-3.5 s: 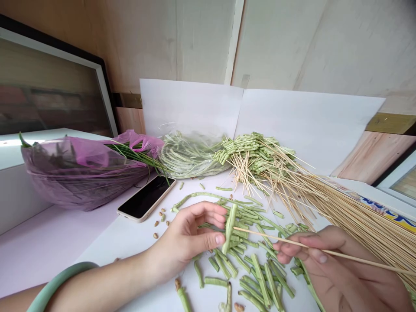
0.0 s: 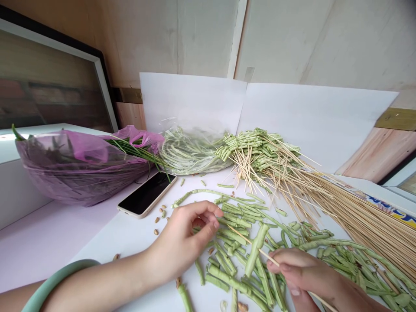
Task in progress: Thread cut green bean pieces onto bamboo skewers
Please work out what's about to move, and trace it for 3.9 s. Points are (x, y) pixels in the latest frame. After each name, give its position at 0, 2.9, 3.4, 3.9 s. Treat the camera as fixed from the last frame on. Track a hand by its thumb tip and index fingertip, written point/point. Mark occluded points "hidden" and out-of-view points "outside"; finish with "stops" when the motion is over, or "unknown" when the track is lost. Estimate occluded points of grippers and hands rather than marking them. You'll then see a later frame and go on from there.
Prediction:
cut green bean piece: hidden (218, 265) (220, 261) (224, 244)
left hand: (222, 224)/(226, 223) (218, 271)/(235, 249) (223, 268)/(233, 247) (232, 253)/(228, 232)

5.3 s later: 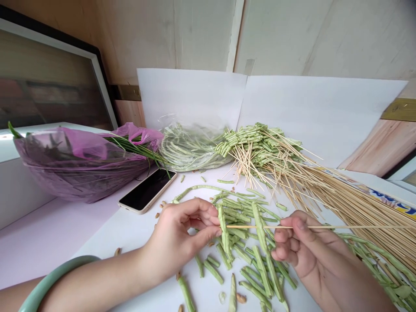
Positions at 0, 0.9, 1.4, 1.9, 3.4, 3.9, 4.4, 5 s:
bamboo skewer: (318, 227) (304, 246) (314, 225) (315, 227) (302, 246) (307, 251) (313, 256) (319, 242)
long green bean piece: (259, 227) (240, 242) (265, 217) (265, 217) (257, 228) (256, 232) (255, 236) (262, 227)
cut green bean piece: (224, 228) (229, 241) (255, 216) (254, 216) (245, 224) (244, 228) (242, 232) (249, 225)
cut green bean piece: hidden hidden hidden hidden (216, 211) (216, 216) (217, 224) (220, 219)
left hand: (222, 229)/(218, 222) (226, 246)/(225, 241) (190, 226)/(207, 224) (215, 238)/(229, 237) (220, 219)/(218, 229) (220, 222)/(216, 234) (224, 227)/(220, 238) (224, 223)/(222, 214)
right hand: (287, 220)/(284, 226) (271, 239)/(273, 256) (301, 210)/(298, 225) (303, 215)/(296, 232) (297, 244)/(287, 255) unknown

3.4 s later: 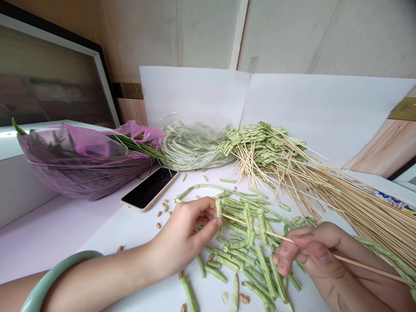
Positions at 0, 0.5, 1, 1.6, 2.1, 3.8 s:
bamboo skewer: (309, 248) (315, 253) (321, 258) (327, 244) hidden hidden
long green bean piece: (262, 228) (261, 232) (259, 236) (267, 228) hidden hidden
cut green bean piece: (250, 224) (248, 228) (246, 232) (254, 225) hidden hidden
cut green bean piece: (219, 211) (220, 215) (220, 223) (223, 218) (225, 218) hidden
left hand: (223, 219)/(221, 229) (223, 221)/(220, 234) (228, 227)/(224, 237) (228, 222)/(226, 214) (228, 225)/(227, 210) (228, 230)/(234, 213)

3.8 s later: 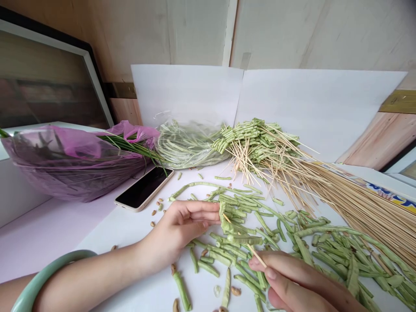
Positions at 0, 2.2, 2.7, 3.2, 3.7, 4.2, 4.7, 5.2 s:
bamboo skewer: hidden hidden hidden hidden (303, 242) (329, 249) (337, 242) (340, 256)
long green bean piece: hidden hidden hidden hidden (243, 222) (248, 229) (250, 229) (250, 239)
cut green bean piece: hidden hidden hidden hidden (233, 219) (237, 226) (239, 227) (235, 228)
cut green bean piece: hidden hidden hidden hidden (227, 222) (230, 228) (230, 226) (229, 242)
cut green bean piece: hidden (213, 213) (212, 216) (213, 219) (211, 216) (215, 220) (218, 226) (218, 230)
left hand: (219, 225)/(225, 209) (221, 208)/(217, 206) (222, 216)/(218, 206) (221, 218)/(221, 209) (218, 214)/(217, 206) (223, 223)/(222, 212) (226, 230)/(224, 217) (227, 234)/(225, 219)

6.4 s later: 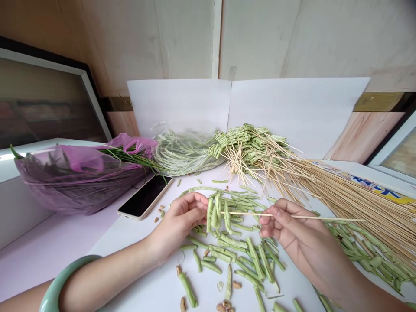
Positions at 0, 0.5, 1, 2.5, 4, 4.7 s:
bamboo skewer: (286, 216) (269, 208) (241, 206) (268, 176) (249, 202) (259, 187)
long green bean piece: (227, 217) (215, 212) (207, 202) (255, 168) (239, 197) (247, 183)
cut green bean piece: (218, 209) (207, 208) (201, 198) (250, 164) (232, 193) (241, 177)
cut green bean piece: (214, 216) (204, 211) (197, 198) (244, 162) (228, 195) (235, 176)
cut green bean piece: (209, 214) (199, 213) (192, 198) (240, 160) (224, 194) (229, 175)
left hand: (214, 207)/(210, 207) (215, 205)/(207, 205) (208, 197)/(202, 197) (237, 214)/(238, 217) (229, 197)/(222, 200) (223, 196)/(220, 197)
right hand: (272, 206)/(272, 215) (280, 196)/(278, 204) (277, 208)/(273, 207) (291, 186)/(284, 199) (269, 205)/(274, 218) (278, 196)/(279, 209)

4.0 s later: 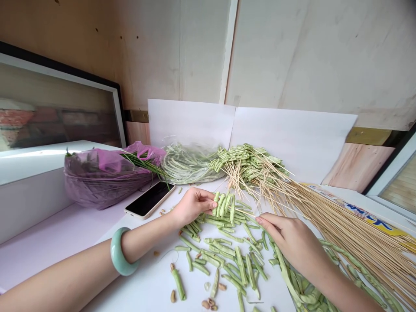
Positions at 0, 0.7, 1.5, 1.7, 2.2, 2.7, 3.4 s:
bamboo skewer: (242, 214) (251, 201) (246, 205) (242, 207) (241, 215) (241, 213) (237, 216)
long green bean piece: (233, 209) (241, 196) (238, 202) (234, 206) (232, 211) (232, 208) (228, 215)
cut green bean piece: (228, 205) (236, 190) (234, 196) (230, 200) (228, 206) (228, 200) (225, 204)
cut green bean piece: (224, 205) (231, 189) (228, 196) (225, 199) (224, 205) (224, 200) (219, 203)
cut green bean piece: (220, 205) (226, 187) (223, 195) (219, 198) (220, 204) (220, 200) (214, 202)
short green bean piece: hidden hidden (211, 193) (212, 197) (212, 203) (212, 200) (208, 202)
left hand: (223, 206)/(218, 209) (218, 206)/(216, 206) (216, 193)/(214, 194) (218, 197)/(216, 196) (219, 207)/(216, 204) (215, 196)/(217, 200) (224, 213)/(224, 216)
right hand: (259, 218)/(263, 232) (266, 210)/(268, 224) (264, 213)/(267, 225) (260, 216)/(265, 230) (256, 220)/(262, 237) (255, 217)/(261, 234) (253, 223)/(258, 238)

